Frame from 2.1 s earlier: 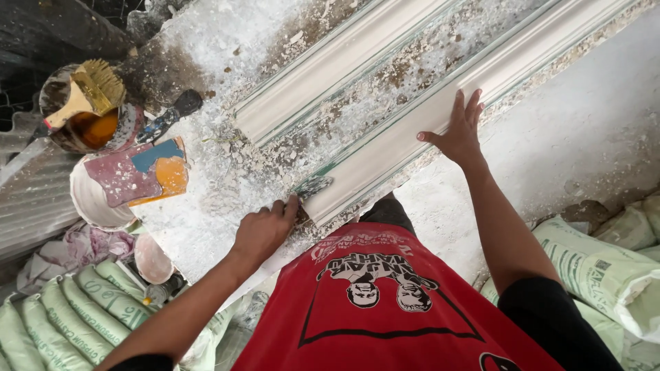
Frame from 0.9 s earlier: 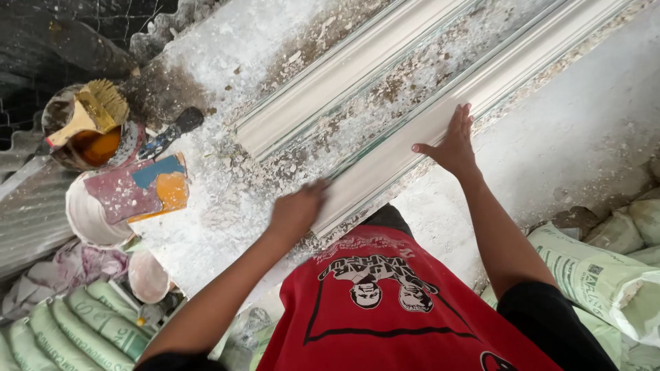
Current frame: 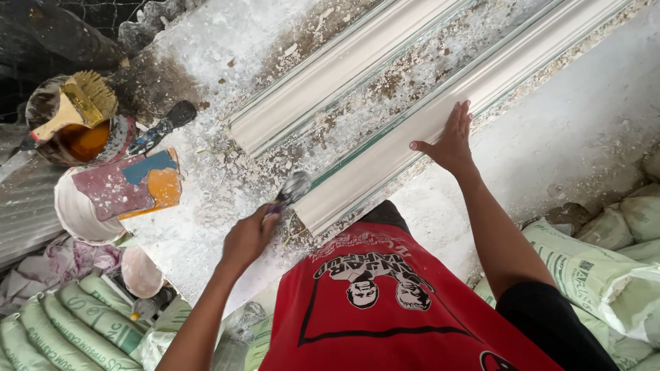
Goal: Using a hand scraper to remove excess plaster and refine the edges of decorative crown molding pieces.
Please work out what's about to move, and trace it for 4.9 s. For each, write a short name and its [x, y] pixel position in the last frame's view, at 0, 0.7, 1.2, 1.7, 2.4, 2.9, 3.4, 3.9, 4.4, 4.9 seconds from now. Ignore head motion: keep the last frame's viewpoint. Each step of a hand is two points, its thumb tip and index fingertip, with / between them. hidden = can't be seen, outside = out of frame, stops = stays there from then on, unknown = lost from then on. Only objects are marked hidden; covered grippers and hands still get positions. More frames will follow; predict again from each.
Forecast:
metal hand scraper with dark handle: [287, 195] [364, 148] [407, 129] [386, 143] [403, 146] [487, 87] [504, 75] [377, 144] [391, 135] [495, 76]
left hand: [277, 215]/[276, 208] [349, 167]/[353, 148] [389, 146]/[390, 131] [355, 165]/[375, 144] [371, 172]/[392, 149] [462, 106]/[471, 90] [479, 93]/[478, 84] [376, 153]/[362, 153] [385, 152]/[374, 148] [490, 90]/[471, 91]
right hand: [410, 146]/[460, 104] [408, 150]/[458, 107] [410, 152]/[462, 110] [522, 106]/[534, 79] [512, 97]/[557, 56] stops

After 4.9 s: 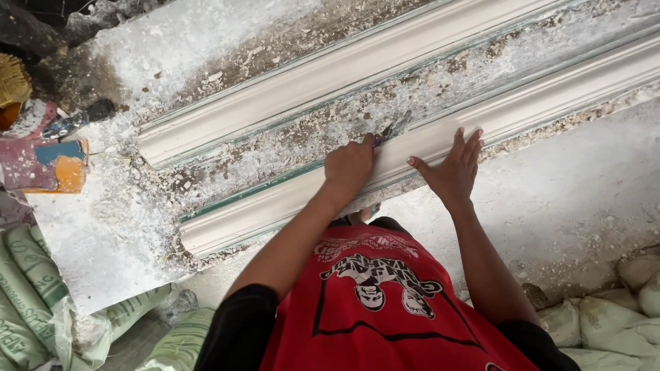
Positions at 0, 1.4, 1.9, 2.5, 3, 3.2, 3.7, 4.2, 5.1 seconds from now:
metal hand scraper with dark handle: [387, 134] [362, 157] [431, 126] [413, 139] [448, 115] [359, 143] [435, 125] [417, 124] [534, 93]
left hand: [375, 148]/[365, 143] [327, 179]/[343, 156] [406, 147]/[415, 131] [381, 157]/[389, 142] [435, 121]/[436, 120] [348, 156]/[340, 151] [422, 140]/[411, 135] [404, 138]/[391, 140] [512, 113]/[506, 99]
right hand: [408, 161]/[464, 128] [412, 160]/[467, 129] [406, 162]/[463, 130] [411, 166]/[468, 143] [529, 131]/[541, 112] [578, 82]/[597, 64] [578, 78]/[594, 62] [605, 77]/[627, 67] [612, 85]/[634, 67]

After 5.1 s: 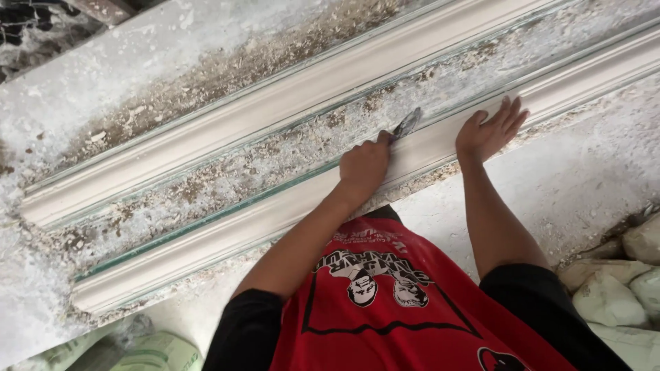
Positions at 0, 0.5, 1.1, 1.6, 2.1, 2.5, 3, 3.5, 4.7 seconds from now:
metal hand scraper with dark handle: [402, 128] [326, 175] [372, 160] [377, 149] [442, 120] [387, 154] [447, 121] [469, 116] [543, 98]
left hand: [383, 148]/[380, 133] [292, 197]/[314, 176] [347, 177]/[368, 160] [362, 166]/[360, 157] [424, 135]/[422, 124] [344, 175]/[369, 155] [410, 138]/[439, 118] [434, 132]/[454, 116] [512, 111]/[523, 95]
right hand: [487, 114]/[506, 96] [488, 115]/[508, 99] [501, 115]/[518, 104] [500, 128]/[527, 109] [502, 122]/[520, 104] [508, 125]/[521, 110] [540, 123]/[560, 108] [610, 66]/[621, 58] [611, 78]/[621, 67]

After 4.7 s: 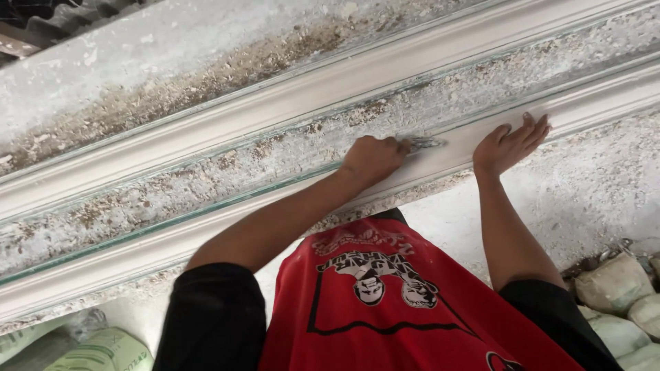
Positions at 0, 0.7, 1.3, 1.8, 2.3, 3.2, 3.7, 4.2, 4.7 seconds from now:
metal hand scraper with dark handle: [418, 145] [395, 145] [350, 151] [372, 144] [379, 146] [452, 137] [475, 145] [478, 145] [484, 141]
left hand: [387, 155]/[399, 140] [369, 155]/[383, 139] [330, 171]/[336, 148] [354, 158]/[357, 144] [359, 164]/[363, 145] [422, 148]/[438, 130] [439, 159]/[461, 145] [438, 161]/[456, 144] [445, 155]/[466, 141]
right hand: [511, 124]/[525, 113] [508, 127]/[522, 118] [511, 127]/[527, 115] [510, 132]/[528, 122] [518, 136]/[532, 123] [521, 141]/[536, 128] [530, 140]/[546, 126] [537, 142]/[559, 124] [531, 143]/[554, 127]

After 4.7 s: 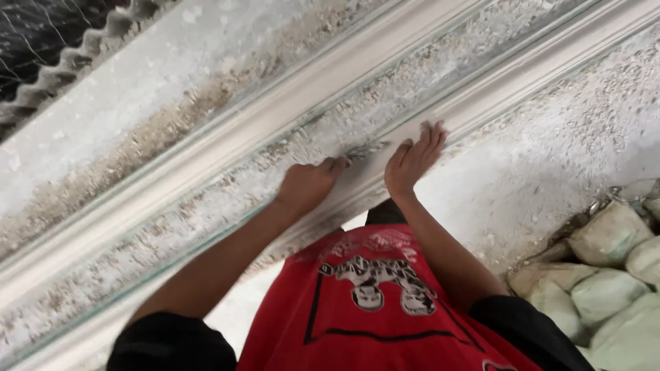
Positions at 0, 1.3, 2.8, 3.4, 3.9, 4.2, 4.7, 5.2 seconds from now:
metal hand scraper with dark handle: [359, 154] [360, 162] [399, 134] [371, 141] [309, 172] [420, 115] [403, 130] [410, 143]
left hand: [326, 175]/[341, 158] [326, 186]/[353, 167] [376, 151]/[389, 136] [357, 162]/[350, 159] [296, 188]/[292, 179] [408, 134]/[400, 134] [390, 147]/[379, 157] [379, 170]/[394, 146]
right hand: [411, 142]/[424, 124] [504, 80]/[512, 65] [498, 90]/[507, 72] [499, 90]/[508, 71] [500, 92]/[510, 74] [498, 92]/[507, 76] [516, 96]/[526, 78] [517, 96]/[528, 75]

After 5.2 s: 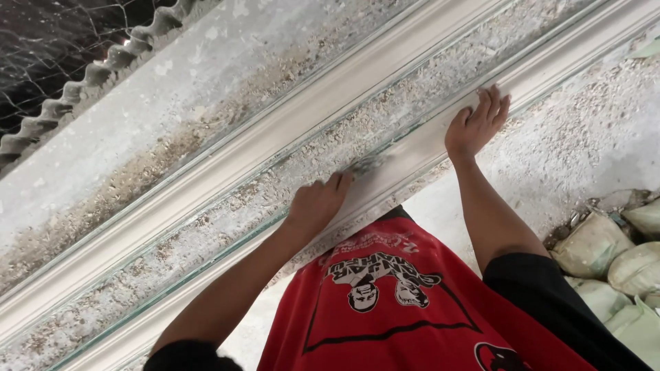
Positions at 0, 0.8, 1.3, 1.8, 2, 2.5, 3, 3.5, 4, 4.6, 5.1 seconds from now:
metal hand scraper with dark handle: [360, 167] [413, 132] [403, 134] [455, 99] [401, 138] [461, 84] [387, 131] [365, 139] [371, 142] [379, 156] [423, 131]
left hand: [331, 195]/[344, 171] [382, 157]/[395, 135] [373, 156]/[389, 135] [432, 118]/[436, 104] [375, 164]/[390, 142] [436, 104]/[443, 85] [377, 148]/[372, 134] [351, 163]/[356, 146] [359, 166]/[362, 147] [350, 178]/[363, 157] [399, 153]/[408, 134]
right hand: [471, 112]/[479, 91] [493, 108]/[518, 91] [567, 61]/[580, 45] [560, 23]/[569, 7] [560, 22]/[567, 6] [554, 26]/[562, 8] [548, 33]/[554, 14] [502, 74]/[557, 31] [504, 87]/[561, 36] [513, 88]/[570, 36] [515, 98]/[566, 44]

